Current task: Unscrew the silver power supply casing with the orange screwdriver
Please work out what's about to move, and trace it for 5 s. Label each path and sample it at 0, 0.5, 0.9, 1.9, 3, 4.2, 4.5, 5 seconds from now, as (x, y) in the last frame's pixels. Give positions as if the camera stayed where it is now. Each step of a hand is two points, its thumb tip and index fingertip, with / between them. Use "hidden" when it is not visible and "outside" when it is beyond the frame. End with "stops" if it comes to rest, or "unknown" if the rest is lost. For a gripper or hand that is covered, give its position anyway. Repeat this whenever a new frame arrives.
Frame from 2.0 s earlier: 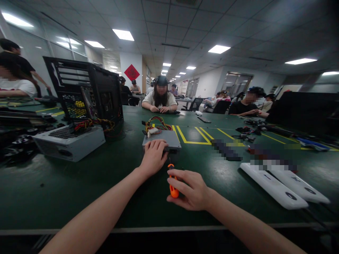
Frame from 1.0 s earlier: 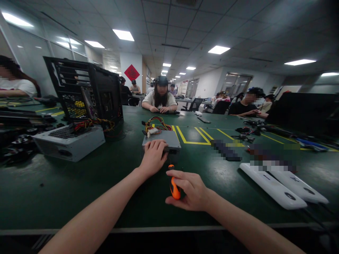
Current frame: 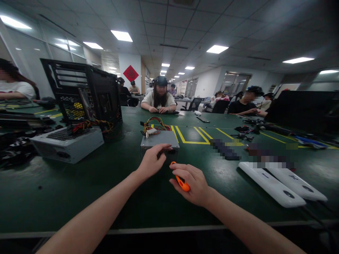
orange and black screwdriver: (179, 176) (185, 167) (186, 166) (178, 168) (173, 180) (169, 183) (171, 183) (171, 182)
left hand: (165, 152)/(173, 145) (165, 148)/(163, 152) (178, 155)/(179, 167) (173, 152)/(173, 170) (166, 156)/(168, 156) (160, 152)/(163, 152) (165, 168)/(168, 171) (168, 168)/(164, 172)
right hand: (172, 183)/(173, 177) (185, 175)/(179, 160) (187, 171)/(182, 152) (180, 176)/(179, 168) (169, 203)/(172, 182) (166, 205)/(165, 188) (168, 205)/(165, 185) (169, 204)/(166, 183)

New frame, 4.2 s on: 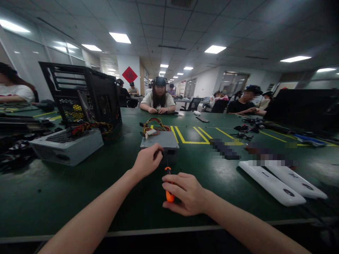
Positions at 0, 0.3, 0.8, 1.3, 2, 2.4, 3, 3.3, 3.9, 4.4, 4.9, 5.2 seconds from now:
left hand: (160, 153)/(163, 153) (164, 169)/(168, 171) (167, 169)/(164, 173) (163, 154)/(166, 153) (165, 160)/(165, 161) (161, 152)/(163, 152) (160, 153)/(164, 146) stops
right hand: (166, 206)/(165, 189) (168, 206)/(165, 186) (169, 204)/(165, 184) (166, 204)/(163, 185) (166, 208)/(167, 185) (166, 208)/(168, 184) (166, 203)/(164, 183) (168, 205)/(168, 182) (168, 204)/(164, 185) (165, 206)/(162, 188) (167, 204)/(166, 187) (171, 202)/(166, 183)

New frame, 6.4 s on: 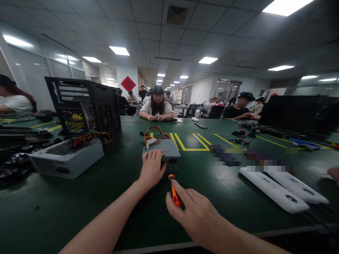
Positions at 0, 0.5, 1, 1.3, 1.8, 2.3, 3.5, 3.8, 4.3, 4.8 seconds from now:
orange and black screwdriver: (174, 190) (181, 186) (178, 193) (179, 194) (177, 193) (173, 195) (176, 195) (177, 194) (189, 195) (191, 199)
right hand: (178, 206)/(168, 198) (179, 192)/(181, 186) (173, 192)/(175, 196) (177, 189)/(176, 189) (177, 185)/(175, 187) (173, 186)/(169, 187) (175, 185)/(170, 185) (176, 183)/(173, 185) (187, 185)/(184, 186) (190, 189)/(186, 190)

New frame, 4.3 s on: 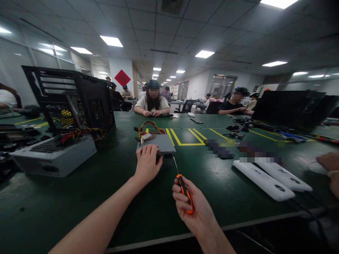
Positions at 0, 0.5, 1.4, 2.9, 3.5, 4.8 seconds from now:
orange and black screwdriver: (183, 188) (185, 192) (189, 189) (198, 204) (191, 202) (190, 193)
left hand: (160, 157)/(160, 152) (160, 157)/(160, 151) (169, 168)/(171, 169) (174, 158)/(175, 162) stops
right hand: (182, 179)/(178, 180) (184, 182)/(180, 183) (185, 182)/(186, 183) (196, 194)/(194, 198) (189, 193)/(187, 197) (190, 184)/(189, 188)

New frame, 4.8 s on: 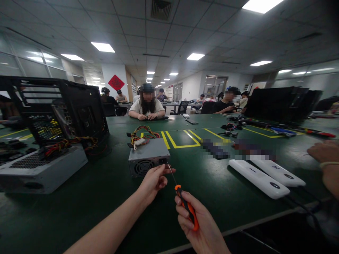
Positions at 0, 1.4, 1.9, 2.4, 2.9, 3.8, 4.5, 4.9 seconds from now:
left hand: (167, 164)/(170, 167) (171, 171)/(173, 170) (168, 169)/(171, 167) (165, 163)/(167, 166) (166, 164)/(168, 167) (168, 166)/(171, 169) (168, 169)/(171, 165) (169, 169)/(171, 164)
right hand: (183, 192)/(183, 195) (178, 188)/(178, 190) (181, 189)/(181, 191) (180, 196)/(181, 199) (178, 197)/(179, 199) (181, 195)/(181, 196) (178, 188)/(179, 189) (177, 187)/(179, 189)

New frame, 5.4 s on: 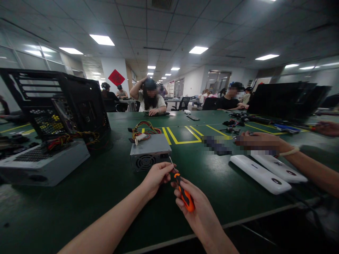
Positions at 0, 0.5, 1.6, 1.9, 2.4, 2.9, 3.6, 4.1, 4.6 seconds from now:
orange and black screwdriver: (181, 187) (183, 179) (176, 192) (174, 190) (178, 187) (178, 187) (176, 188) (177, 187) (178, 185)
left hand: (175, 165)/(176, 167) (167, 161)/(170, 159) (156, 157)/(159, 152) stops
right hand: (180, 182)/(178, 178) (181, 192)/(172, 187) (174, 219)/(172, 196) (174, 215)/(172, 195) (176, 215)/(177, 191) (176, 211)/(177, 188) (177, 210)/(171, 190) (177, 208)/(176, 190) (179, 208)/(174, 192)

